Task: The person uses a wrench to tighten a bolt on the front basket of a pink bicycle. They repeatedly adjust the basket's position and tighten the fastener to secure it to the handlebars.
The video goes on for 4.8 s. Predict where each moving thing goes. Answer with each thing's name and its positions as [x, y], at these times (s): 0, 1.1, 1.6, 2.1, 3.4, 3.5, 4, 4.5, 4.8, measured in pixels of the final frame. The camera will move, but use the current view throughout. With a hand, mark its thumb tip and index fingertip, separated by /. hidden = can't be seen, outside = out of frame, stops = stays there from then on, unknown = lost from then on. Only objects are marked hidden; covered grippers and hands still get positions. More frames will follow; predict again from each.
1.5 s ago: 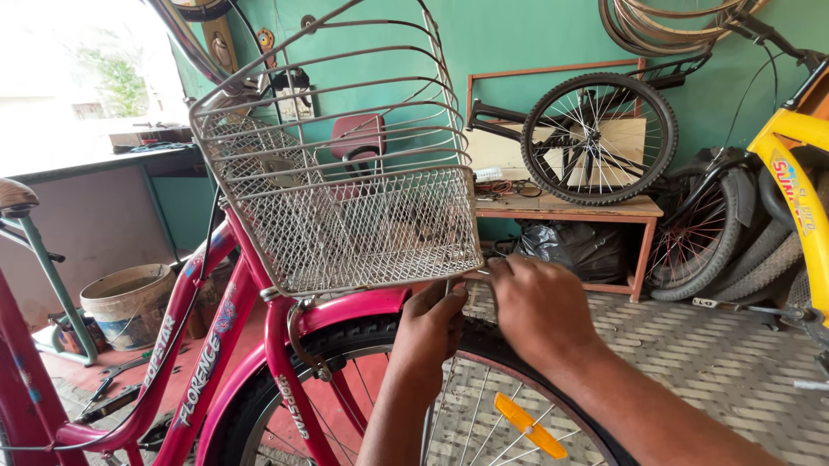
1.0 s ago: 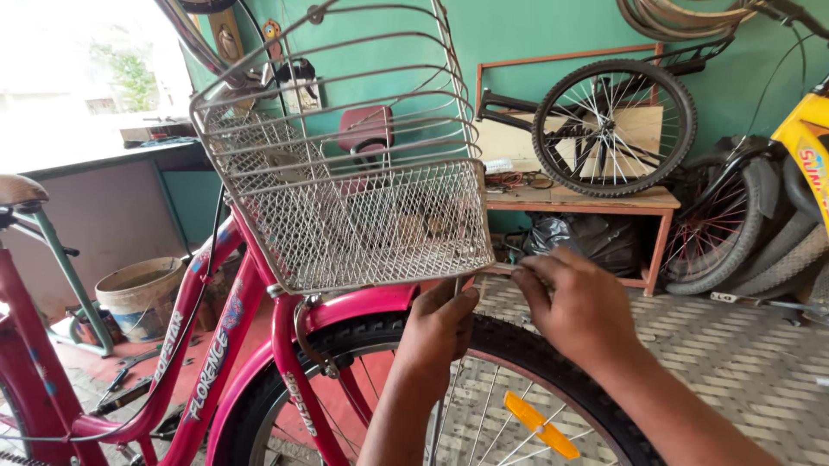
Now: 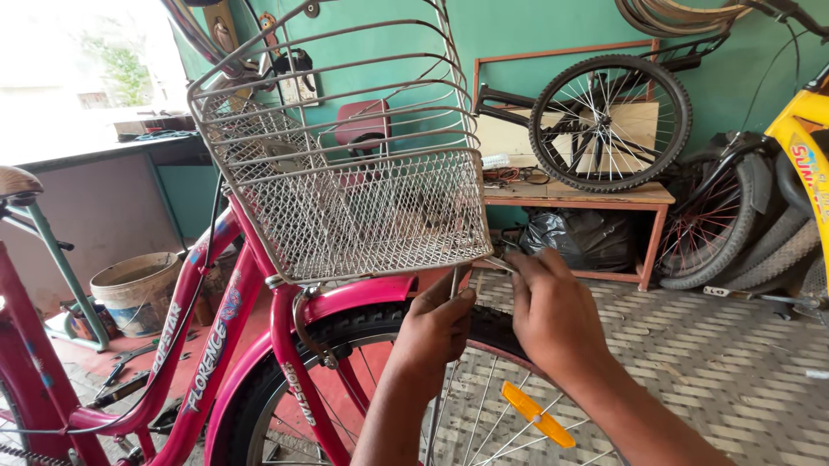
small silver open-end wrench: [499, 264] [499, 257] [503, 254] [500, 260] [435, 183] [440, 197] [455, 249] [483, 186] [504, 174]
silver wire bicycle basket: [356, 175] [356, 174] [358, 174] [359, 174] [368, 196] [355, 186] [371, 228] [372, 250] [372, 257]
left hand: [470, 294]/[476, 272] [469, 275]/[472, 284] [462, 271]/[478, 283] [459, 276]/[474, 296] [465, 240]/[461, 254] [437, 136]/[431, 158] [419, 289]/[410, 291] [521, 381]/[523, 397] [533, 391]/[529, 400]
right hand: [516, 280]/[511, 255] [526, 272]/[511, 257] [510, 258]/[512, 247] [505, 254]/[508, 250] [434, 192]/[397, 176] [431, 202]/[404, 185] [444, 251]/[426, 250] [446, 188]/[421, 210] [459, 173]/[431, 205]

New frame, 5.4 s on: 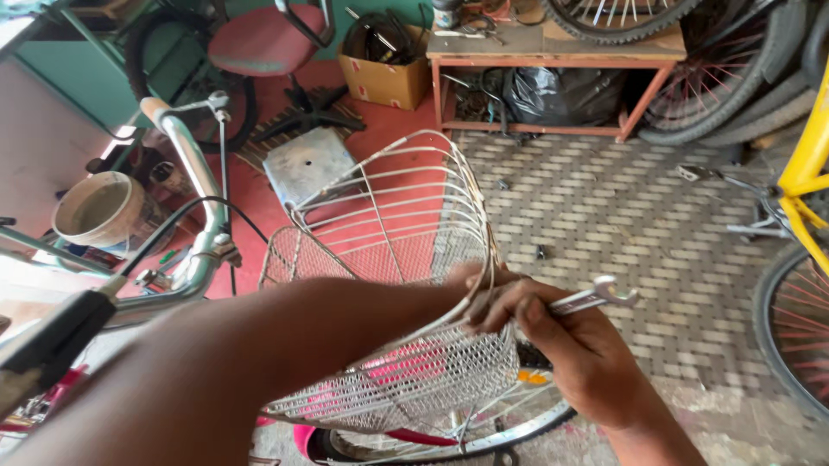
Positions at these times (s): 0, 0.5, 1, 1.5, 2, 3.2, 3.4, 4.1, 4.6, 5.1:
small silver open-end wrench: [576, 302] [598, 289] [589, 295] [581, 291] [574, 295] [531, 214] [515, 166] [471, 243] [469, 268] [489, 269]
silver wire bicycle basket: [389, 285] [396, 278] [392, 274] [392, 273] [392, 277] [404, 316] [380, 271] [343, 200] [345, 207] [360, 191]
left hand: [516, 316]/[510, 309] [468, 322]/[462, 316] [475, 322]/[470, 317] [483, 321]/[469, 315] [495, 327]/[477, 325] [469, 351]/[466, 361] [473, 299]/[462, 289] [459, 265]/[445, 245] [462, 286]/[444, 245] [469, 275]/[469, 243]
right hand: [524, 304]/[494, 335] [544, 288]/[509, 317] [536, 293]/[496, 319] [533, 288]/[495, 312] [526, 289]/[494, 317] [503, 228]/[463, 220] [476, 188]/[444, 186] [484, 254]/[481, 241] [470, 275]/[479, 264] [498, 274]/[490, 265]

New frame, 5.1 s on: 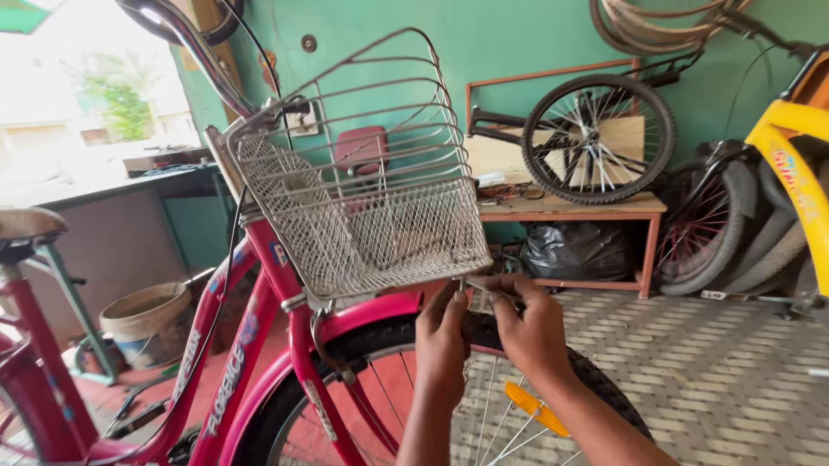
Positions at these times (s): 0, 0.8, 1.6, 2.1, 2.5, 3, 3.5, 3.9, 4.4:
small silver open-end wrench: [484, 287] [496, 295] [481, 293] [480, 292] [501, 292] [511, 277] [519, 280] [514, 282] [503, 297]
silver wire bicycle basket: [369, 192] [396, 188] [394, 188] [394, 187] [393, 186] [396, 188] [399, 188] [395, 189] [393, 193]
left hand: [464, 297]/[468, 280] [484, 301]/[470, 270] [480, 300]/[480, 271] [480, 305]/[471, 269] [484, 308]/[471, 272] [492, 315]/[477, 273] [494, 313]/[481, 282] [492, 313]/[469, 275] [486, 314]/[471, 275]
right hand: [494, 291]/[486, 284] [497, 309]/[494, 286] [485, 318]/[484, 296] [489, 320]/[487, 307] [513, 307]/[508, 299] [526, 284]/[522, 276] [536, 288]/[537, 282] [527, 292]/[529, 277] [508, 309]/[506, 286]

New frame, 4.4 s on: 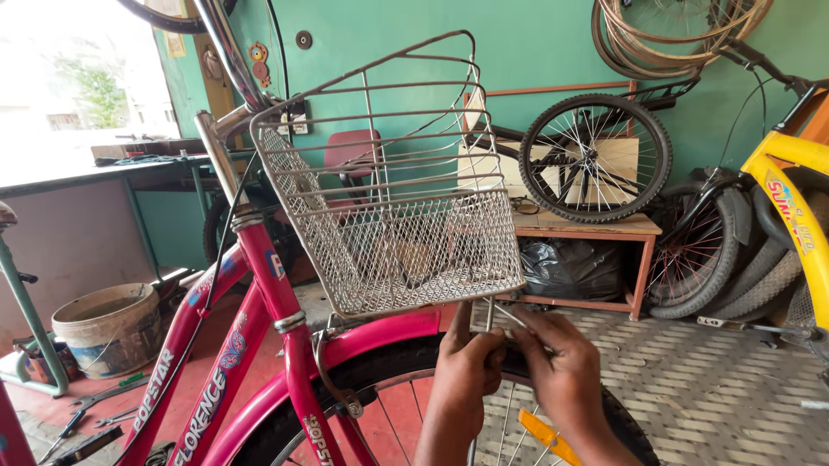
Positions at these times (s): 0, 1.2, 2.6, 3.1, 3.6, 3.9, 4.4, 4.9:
small silver open-end wrench: [514, 320] [519, 296] [505, 312] [511, 307] [518, 292] [511, 306] [501, 317] [503, 319]
right hand: [519, 333]/[518, 308] [523, 298]/[519, 293] [519, 325]/[513, 307] [526, 311]/[521, 301] [525, 293]/[516, 295] [523, 313]/[525, 305] [511, 337]/[500, 304] [511, 338]/[499, 307]

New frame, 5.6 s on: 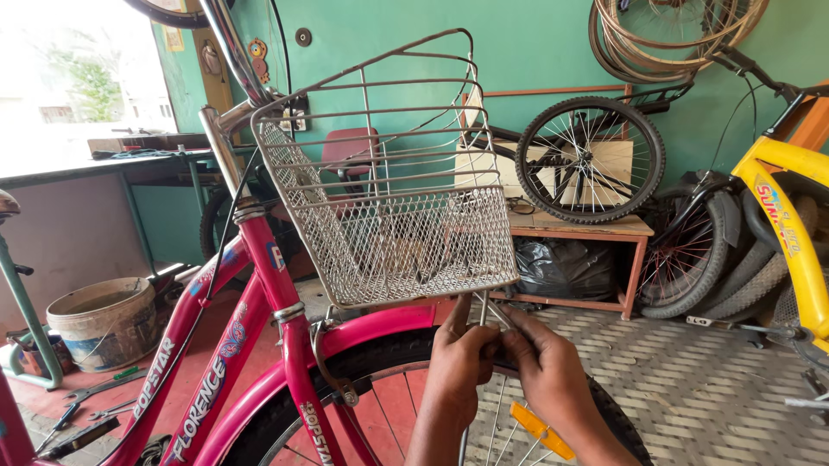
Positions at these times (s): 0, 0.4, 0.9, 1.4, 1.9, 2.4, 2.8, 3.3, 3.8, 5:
small silver open-end wrench: [501, 316] [510, 308] [514, 292] [509, 313] [506, 315] [504, 311] [512, 297] [510, 301] [505, 310] [499, 299]
left hand: [491, 333]/[473, 287] [496, 331]/[474, 288] [499, 334]/[474, 288] [495, 333]/[471, 292] [491, 331]/[474, 287] [499, 317]/[472, 288] [515, 327]/[483, 286] [506, 325]/[484, 291] [497, 324]/[475, 289] [504, 326]/[479, 290]
right hand: [506, 336]/[498, 313] [526, 321]/[522, 307] [525, 296]/[515, 299] [518, 327]/[519, 314] [512, 330]/[509, 314] [514, 322]/[516, 312] [530, 296]/[525, 295] [530, 308]/[526, 301] [514, 320]/[513, 308] [513, 297]/[504, 305]

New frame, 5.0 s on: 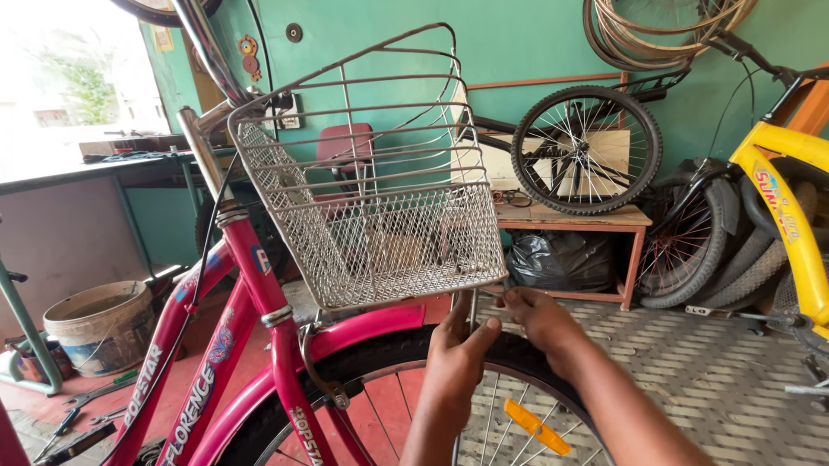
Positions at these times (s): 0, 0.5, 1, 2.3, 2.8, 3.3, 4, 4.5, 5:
small silver open-end wrench: [495, 294] [497, 306] [496, 298] [505, 299] [490, 313] [494, 304] [488, 307] [494, 300] [496, 300]
left hand: [498, 322]/[473, 286] [490, 324]/[482, 295] [492, 329]/[471, 290] [494, 334]/[473, 290] [484, 324]/[474, 294] [490, 327]/[474, 293] [480, 319]/[470, 290] [484, 324]/[465, 290] [482, 328]/[466, 291]
right hand: [509, 292]/[500, 300] [508, 319]/[507, 305] [509, 310]/[509, 298] [520, 306]/[519, 303] [498, 327]/[490, 304] [510, 319]/[505, 300] [493, 322]/[483, 291] [506, 307]/[495, 289] [508, 307]/[504, 302]

